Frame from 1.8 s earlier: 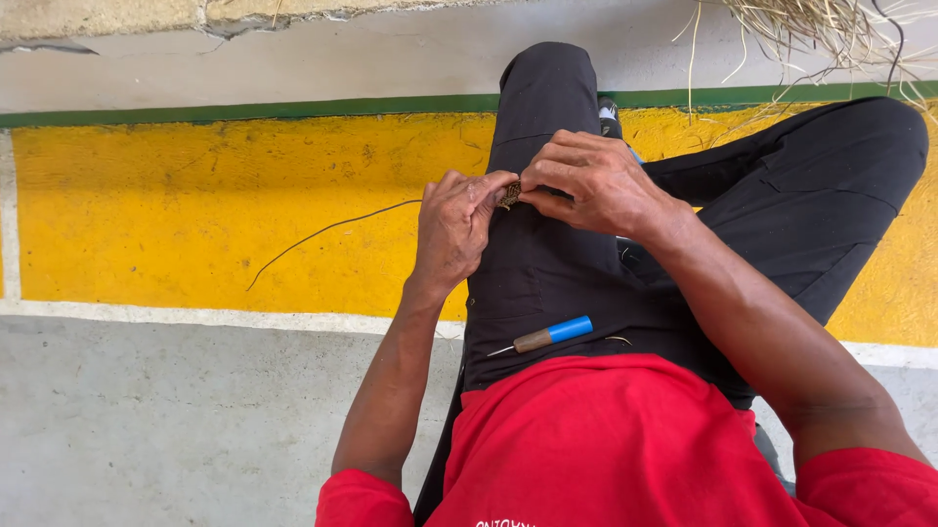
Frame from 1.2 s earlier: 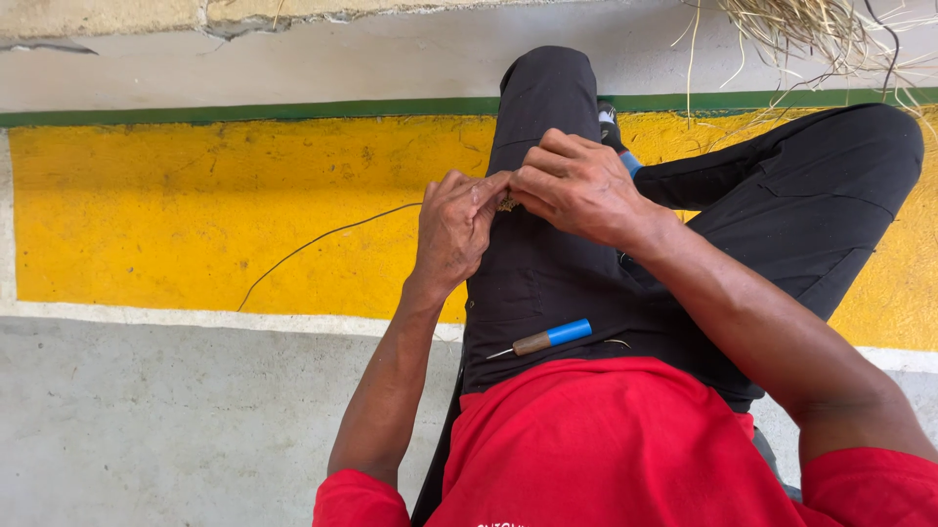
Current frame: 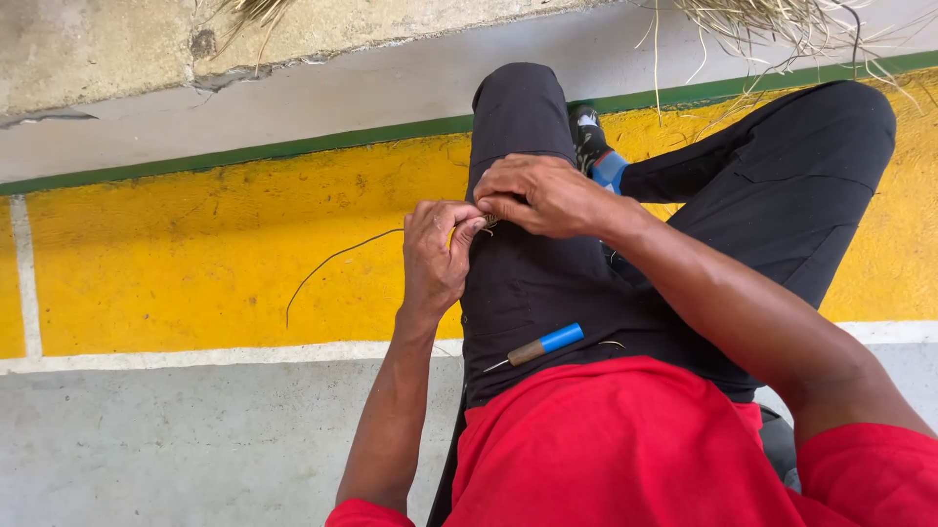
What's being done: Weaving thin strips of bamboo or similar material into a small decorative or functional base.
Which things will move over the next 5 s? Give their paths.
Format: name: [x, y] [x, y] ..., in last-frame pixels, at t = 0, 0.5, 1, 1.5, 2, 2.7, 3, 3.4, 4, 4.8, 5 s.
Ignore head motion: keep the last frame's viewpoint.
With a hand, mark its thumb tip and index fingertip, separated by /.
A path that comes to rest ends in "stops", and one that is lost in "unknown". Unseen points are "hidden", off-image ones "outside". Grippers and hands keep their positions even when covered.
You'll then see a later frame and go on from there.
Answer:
small woven disc with long dark core strand: [490, 221] [486, 222] [477, 216] [474, 213] [494, 202] [476, 176] [476, 179] [483, 189] [469, 194] [476, 196] [478, 198]
blue-handled awl: [544, 346] [544, 346] [544, 346] [544, 346] [544, 346] [544, 346] [544, 346] [544, 346] [544, 346] [520, 227] [522, 228]
left hand: [484, 219]/[476, 216] [481, 221]/[477, 215] [469, 222]/[471, 197] [476, 228]/[458, 208] [490, 209]/[492, 202] [468, 183]/[474, 178] [473, 185]/[474, 183] [480, 198]/[474, 192] [459, 204]/[452, 194] [470, 208]/[465, 194] [471, 209]/[468, 197]
right hand: [485, 210]/[482, 199] [485, 203]/[487, 203] [490, 213]/[484, 201] [487, 210]/[479, 202] [494, 205]/[484, 193] [500, 166]/[493, 161] [493, 177]/[497, 169] [494, 196]/[494, 183] [529, 310]/[528, 295] [508, 239]/[492, 202] [508, 242]/[492, 204]

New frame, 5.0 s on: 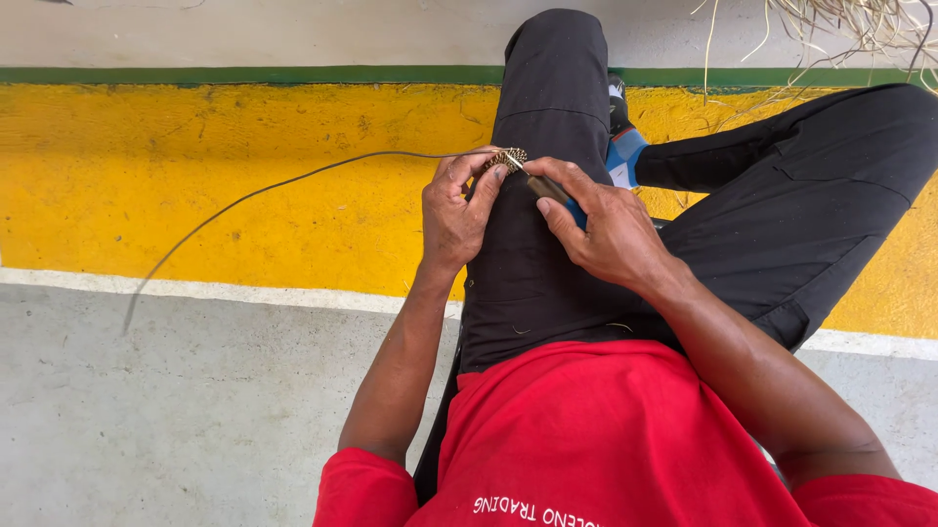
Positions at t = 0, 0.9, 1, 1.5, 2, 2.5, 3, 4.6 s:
small woven disc with long dark core strand: [510, 158] [522, 181] [524, 180] [522, 179] [517, 181] [516, 181] [530, 165] [525, 152]
blue-handled awl: [554, 196] [555, 240] [551, 242] [546, 241] [550, 245] [569, 246] [573, 225] [578, 212]
left hand: [501, 169]/[499, 155] [500, 217]/[487, 195] [490, 220]/[481, 207] [507, 184]/[512, 173] [507, 180]/[506, 167] [506, 180]/[503, 174] [518, 180]/[511, 172] [527, 189]/[522, 176]
right hand: [540, 208]/[530, 164] [532, 190]/[530, 179] [534, 186]/[533, 175] [529, 183]/[531, 175] [517, 199]/[523, 169] [512, 186]/[515, 173] [574, 86]/[572, 69] unknown

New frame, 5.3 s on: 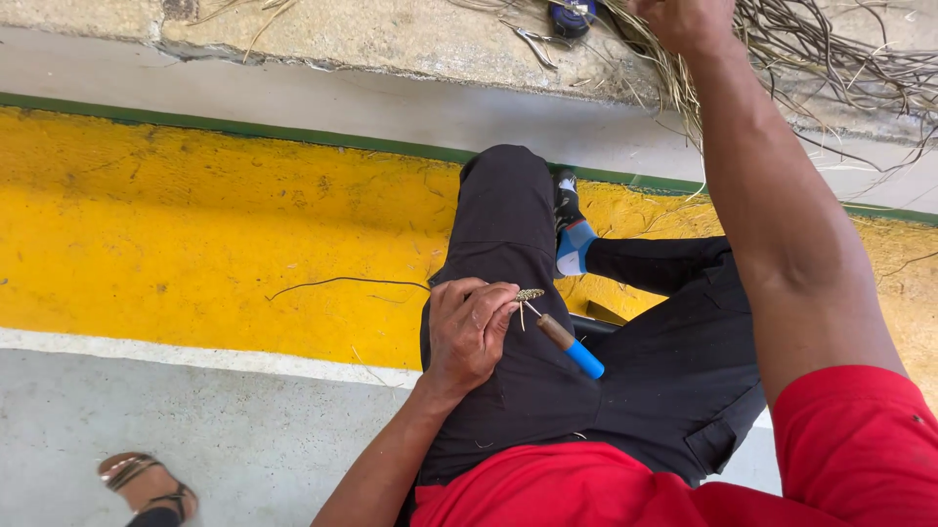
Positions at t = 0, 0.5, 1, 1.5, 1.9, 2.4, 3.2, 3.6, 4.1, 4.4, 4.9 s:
small woven disc with long dark core strand: [528, 294] [528, 287] [528, 304] [555, 342] [624, 423] [624, 423] [624, 423] [624, 423] [624, 423] [641, 205] [635, 282]
blue-handled awl: [569, 344] [571, 336] [572, 356] [594, 367] [634, 415] [634, 415] hidden hidden hidden hidden [698, 328]
small wooden-handled knife: hidden hidden hidden hidden [669, 245] [702, 449] [580, 246] [524, 225] [739, 127] [654, 174] [651, 239]
thin pale bamboo strip: hidden hidden hidden hidden [585, 189] [550, 316] [550, 457] [556, 477] [586, 462] [595, 460] [609, 477]
left hand: [517, 304]/[513, 292] [522, 303]/[515, 290] [524, 311]/[518, 296] [543, 347]/[535, 324] [597, 242]/[595, 223] [419, 140]/[425, 131] [490, 231]/[496, 214] [495, 260]/[500, 257] [505, 268]/[505, 270] [506, 268]/[506, 272] [448, 258]/[448, 259]

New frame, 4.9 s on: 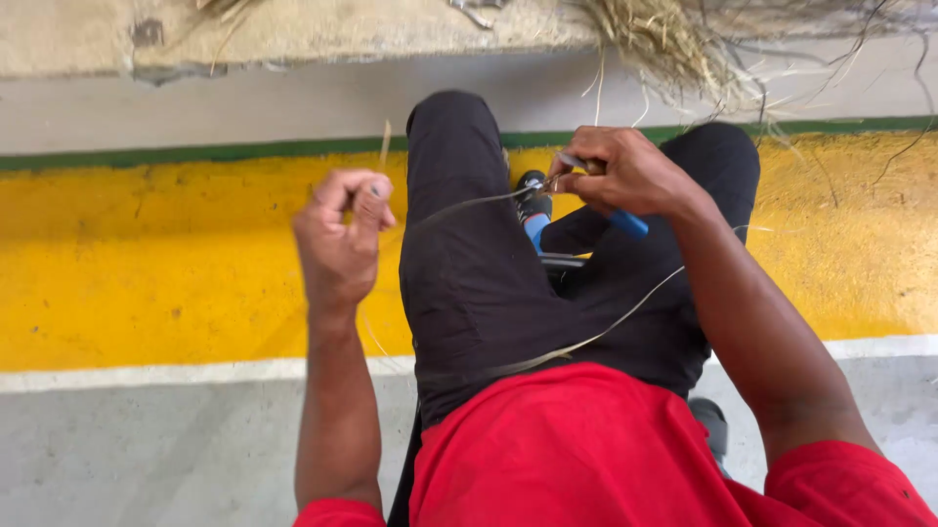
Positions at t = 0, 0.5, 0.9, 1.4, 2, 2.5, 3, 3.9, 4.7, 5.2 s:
small woven disc with long dark core strand: [554, 183] [511, 287] stops
blue-handled awl: [623, 220] [549, 333] stops
small wooden-handled knife: [575, 161] [541, 183] [513, 201] [505, 207] [543, 171] [505, 215] [504, 211] [504, 194] [522, 100] [531, 53]
thin pale bamboo strip: [564, 351] [558, 345] [552, 360] [548, 358] [547, 349] [543, 357] [542, 363] [549, 364] [582, 357] [575, 351]
left hand: [391, 181]/[395, 188] [467, 189]/[479, 196] [486, 212]/[499, 223] [484, 221]/[495, 234] [486, 223]/[497, 238] [485, 222]/[496, 234] [483, 223]/[491, 235] [484, 220]/[497, 229] [478, 232]/[483, 239] [473, 226]/[480, 231]
right hand: [556, 187]/[549, 177] [543, 241]/[530, 229] [516, 207]/[505, 188] [511, 214]/[504, 194] [546, 185]/[542, 170] [513, 220]/[504, 205] [513, 216]/[506, 203] [515, 203]/[505, 186] [551, 70]/[545, 74] [476, 48]/[486, 74]

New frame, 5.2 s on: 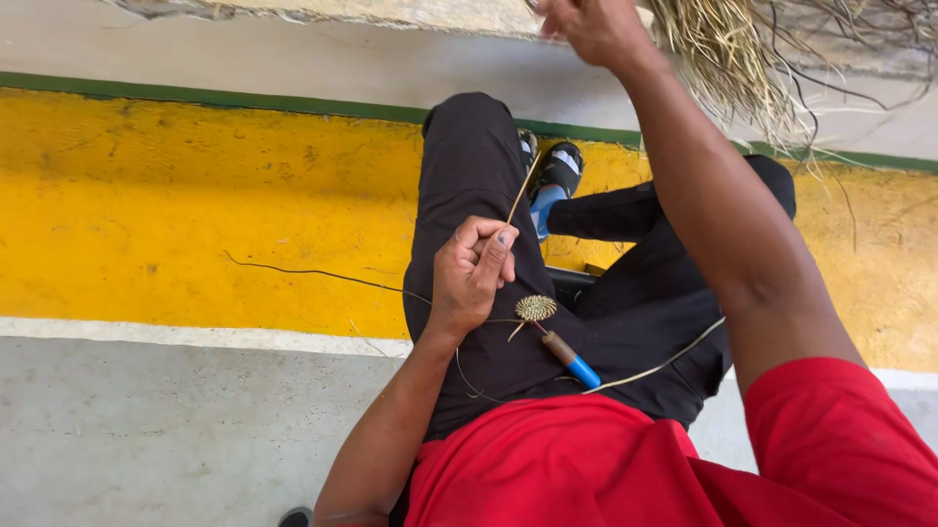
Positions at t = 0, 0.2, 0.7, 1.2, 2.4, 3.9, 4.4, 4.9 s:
small woven disc with long dark core strand: [535, 307] [535, 307] [535, 307] [546, 289] [487, 243] [490, 260] [500, 246] [504, 252]
blue-handled awl: [569, 359] [569, 359] [569, 359] [579, 343] [644, 381] stops
small wooden-handled knife: [612, 42] [617, 19] hidden hidden hidden hidden hidden hidden
thin pale bamboo strip: [608, 385] [621, 383] [701, 253] [614, 232] [571, 221] [653, 224] [660, 216] [633, 236]
left hand: [509, 233]/[514, 237] [526, 237]/[527, 239] [486, 225]/[519, 209] [531, 303]/[534, 289] [468, 247]/[483, 234] [474, 278]/[469, 265] [499, 265]/[498, 257] [505, 259]/[499, 247]
right hand: [533, 18]/[537, 49] [535, 170]/[560, 201] [917, 146]/[859, 178] [592, 309]/[592, 306] [523, 255]/[534, 254] [515, 268]/[507, 260] [512, 253]/[515, 237] [514, 276]/[520, 250]

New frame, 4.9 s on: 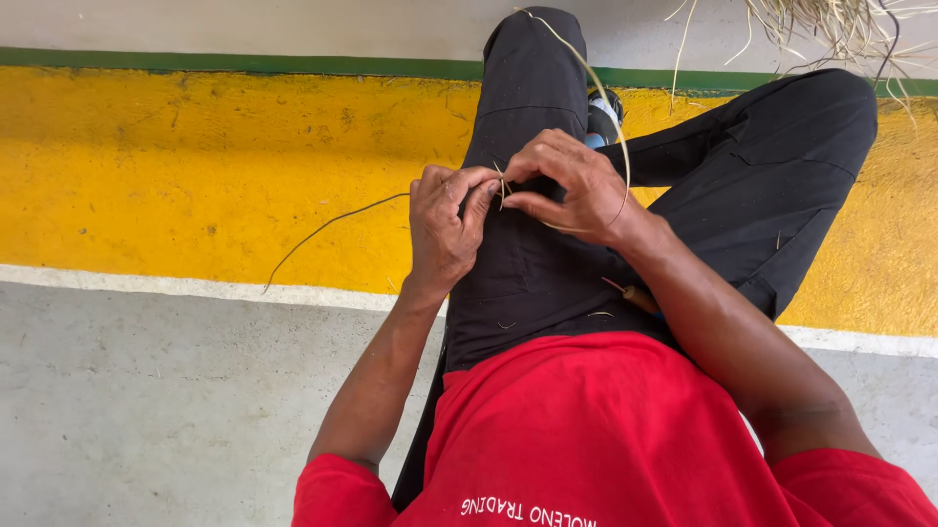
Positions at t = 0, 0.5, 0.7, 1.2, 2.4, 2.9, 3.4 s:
thin pale bamboo strip: [624, 154] [659, 188] [669, 183] [622, 257] [567, 313] [505, 214] [509, 164]
left hand: [500, 185]/[494, 174] [497, 186]/[494, 177] [493, 181]/[490, 176] [503, 192]/[502, 184] [493, 183]/[496, 173] [486, 184]/[490, 172] [478, 186]/[486, 178]
right hand: [509, 202]/[512, 175] [506, 190]/[505, 175] [509, 198]/[513, 188] [508, 158]/[515, 151] [571, 189]/[571, 169] outside [500, 50]/[488, 63]

